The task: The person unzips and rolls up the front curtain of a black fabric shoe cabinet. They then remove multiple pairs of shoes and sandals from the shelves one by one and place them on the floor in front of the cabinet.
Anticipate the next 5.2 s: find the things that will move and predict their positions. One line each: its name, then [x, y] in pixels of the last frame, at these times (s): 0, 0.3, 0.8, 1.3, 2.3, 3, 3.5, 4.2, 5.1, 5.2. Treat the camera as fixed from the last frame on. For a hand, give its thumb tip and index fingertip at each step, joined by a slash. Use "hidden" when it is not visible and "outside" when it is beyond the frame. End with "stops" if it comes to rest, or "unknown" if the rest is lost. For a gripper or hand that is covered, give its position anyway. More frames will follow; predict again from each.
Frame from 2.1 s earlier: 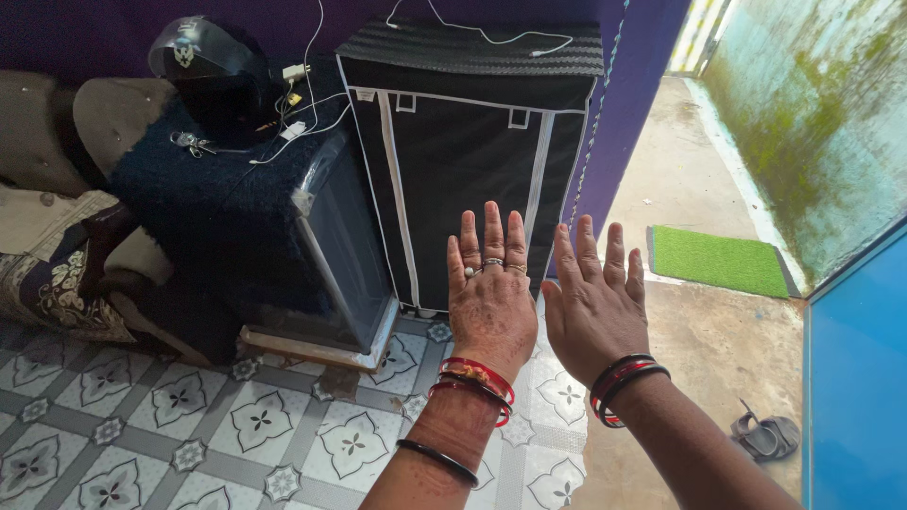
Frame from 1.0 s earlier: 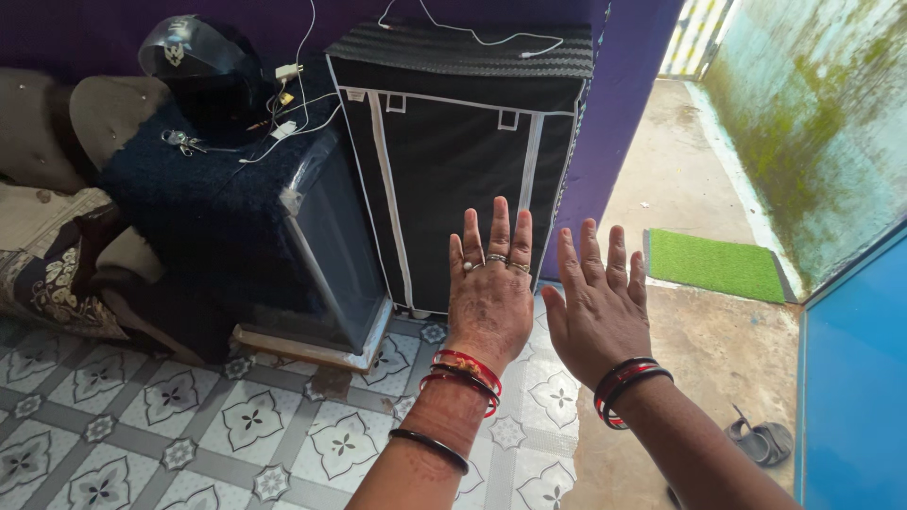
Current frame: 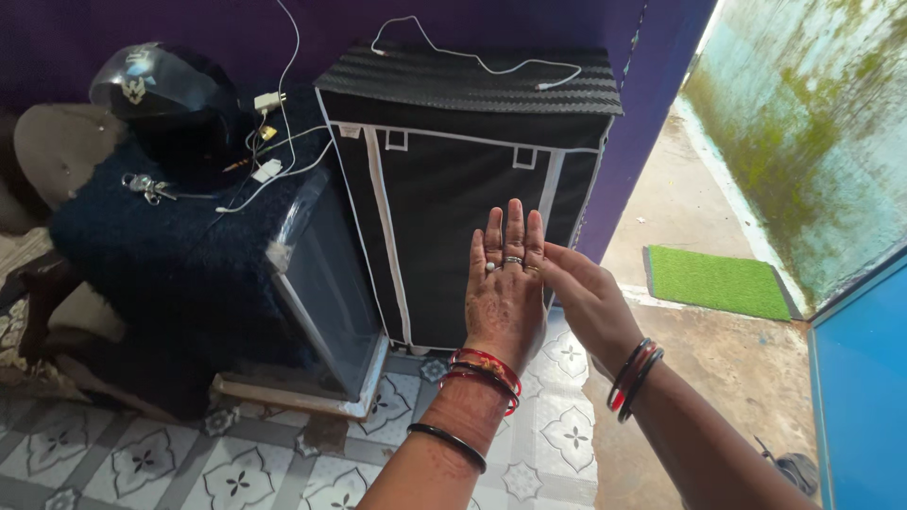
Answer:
black fabric shoe cabinet: [465, 177] [465, 177] [465, 177] [465, 177] [465, 177] [465, 177] [462, 166] [466, 161] [475, 156] [467, 154]
left hand: [528, 280]/[529, 213] [509, 225]/[501, 164] [486, 187]/[490, 130] [487, 142]/[475, 96] [486, 67]/[482, 43] [365, 65]/[337, 51] [329, 79]/[327, 80] [324, 96]/[324, 103] [323, 123]/[323, 125] [317, 124]/[318, 129]
right hand: [546, 266]/[533, 244] [518, 219]/[509, 202] [491, 179]/[492, 172] [495, 145]/[508, 114] [506, 70]/[517, 53] [559, 92]/[582, 101] [587, 101]/[582, 104] [586, 96]/[586, 93] [609, 105]/[607, 107] [608, 108]/[606, 108]

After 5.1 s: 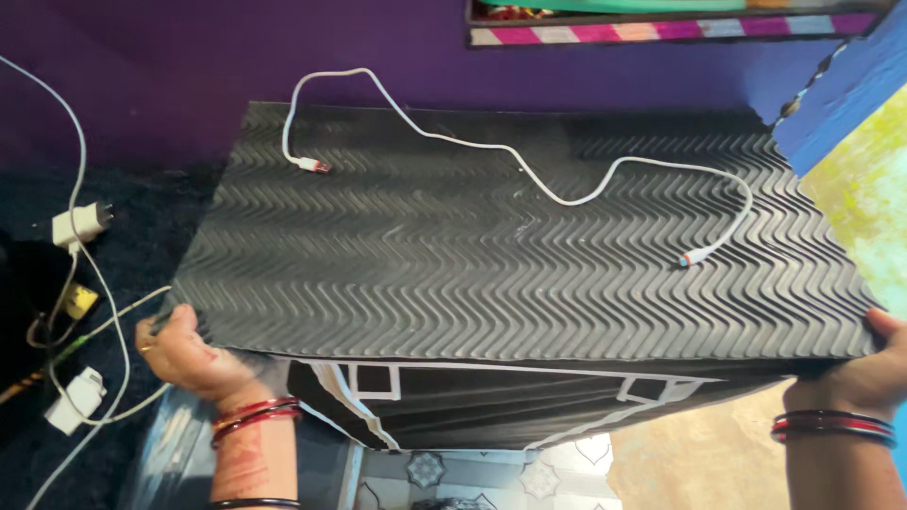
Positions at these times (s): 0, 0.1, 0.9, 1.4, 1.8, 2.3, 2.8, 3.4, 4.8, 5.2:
left hand: [180, 321]/[184, 314] [169, 312]/[178, 315] [202, 319]/[206, 314] [166, 285]/[165, 280] [168, 306]/[166, 293] [252, 367]/[170, 334] [400, 408]/[352, 368] [553, 436]/[525, 393] [568, 451]/[564, 408] [549, 402]/[555, 374]
right hand: [882, 314]/[854, 292] [870, 311]/[849, 293] [844, 293]/[810, 262] [856, 311]/[824, 288] [884, 355]/[823, 351] [750, 392]/[791, 346] [667, 424]/[668, 385] [627, 435]/[620, 409] [570, 449]/[575, 406] [553, 402]/[565, 374]

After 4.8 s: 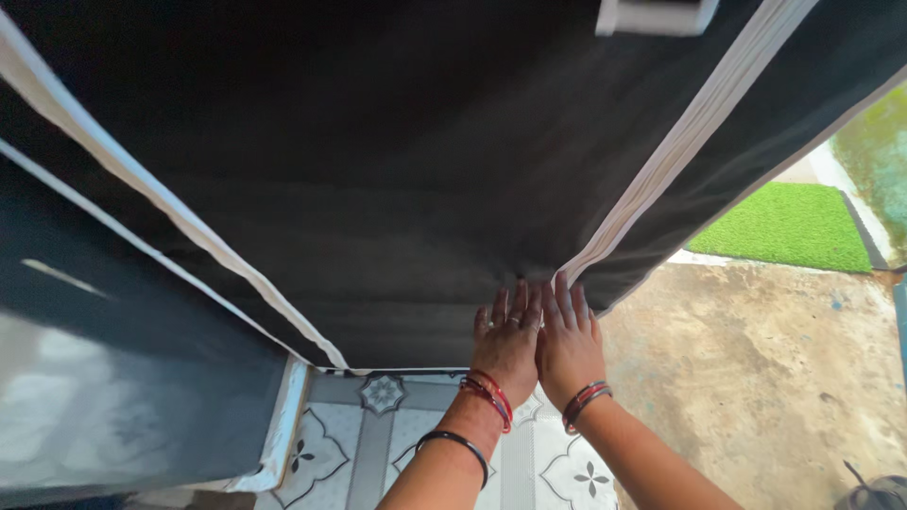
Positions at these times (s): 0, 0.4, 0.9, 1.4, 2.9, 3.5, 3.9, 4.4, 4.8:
left hand: [538, 334]/[535, 287] [529, 297]/[533, 261] [513, 329]/[525, 302] [513, 348]/[524, 322] [519, 340]/[518, 344] [526, 346]/[517, 351] [538, 326]/[534, 310] [547, 299]/[551, 276] [599, 263]/[614, 224]
right hand: [542, 333]/[547, 283] [533, 295]/[544, 260] [527, 329]/[534, 302] [525, 347]/[528, 334] [524, 351]/[522, 351] [536, 314]/[529, 321] [552, 301]/[542, 307] [572, 271]/[559, 277] [608, 228]/[595, 231]

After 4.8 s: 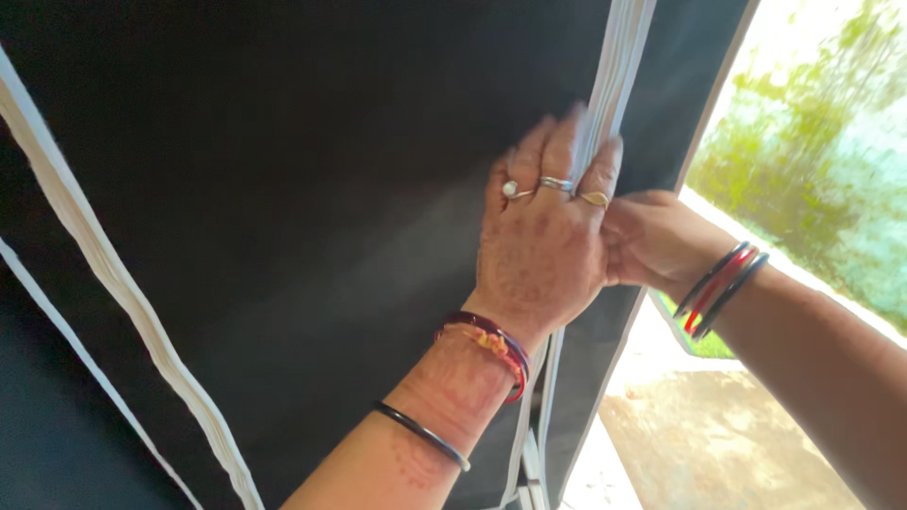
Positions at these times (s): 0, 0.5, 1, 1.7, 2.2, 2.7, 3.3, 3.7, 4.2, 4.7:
left hand: [607, 213]/[613, 131] [592, 202]/[580, 96] [579, 211]/[566, 104] [410, 402]/[390, 331] [298, 499]/[263, 443] outside outside outside outside outside
right hand: [594, 209]/[579, 225] [607, 92]/[600, 110] outside [408, 363]/[405, 342] [300, 465]/[290, 450] outside/[244, 498] outside outside outside outside

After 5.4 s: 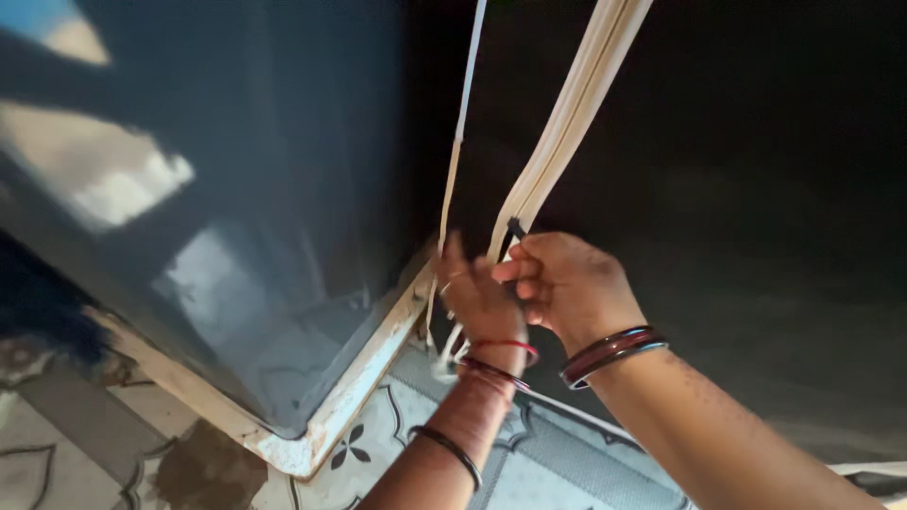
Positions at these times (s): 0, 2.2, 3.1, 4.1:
black zippered cabinet curtain: [737, 227] outside outside [892, 198]
left hand: [478, 269]/[458, 242] outside [647, 17]/[628, 54] [717, 221]/[660, 220]

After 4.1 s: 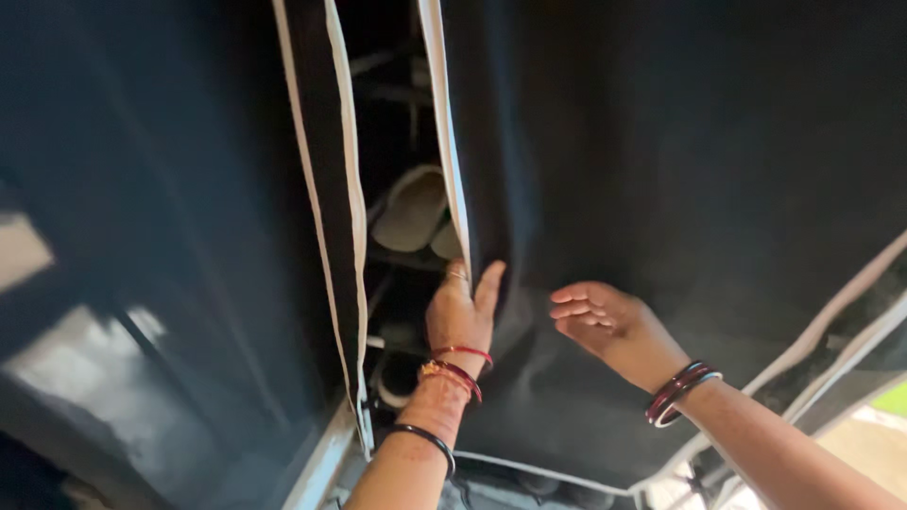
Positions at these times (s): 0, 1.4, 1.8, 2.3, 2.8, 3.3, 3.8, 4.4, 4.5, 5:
black zippered cabinet curtain: [652, 227] [625, 362] [610, 377] [579, 368] [582, 375] [593, 375] [577, 372] [603, 361] [601, 354] [586, 358]
left hand: [496, 267]/[474, 274] [516, 471]/[508, 460] [529, 498]/[536, 504] [469, 455]/[459, 455] outside [521, 494]/[521, 485] [527, 453]/[506, 478] [446, 406]/[450, 388] [452, 382]/[462, 355] [573, 468]/[572, 437]
right hand: [566, 325]/[558, 301] outside/[574, 443] outside/[573, 474] [603, 507]/[601, 501] [603, 488]/[610, 482] [618, 503]/[622, 490] outside/[616, 487] [639, 454]/[641, 457] [633, 441]/[634, 442] [618, 454]/[605, 445]

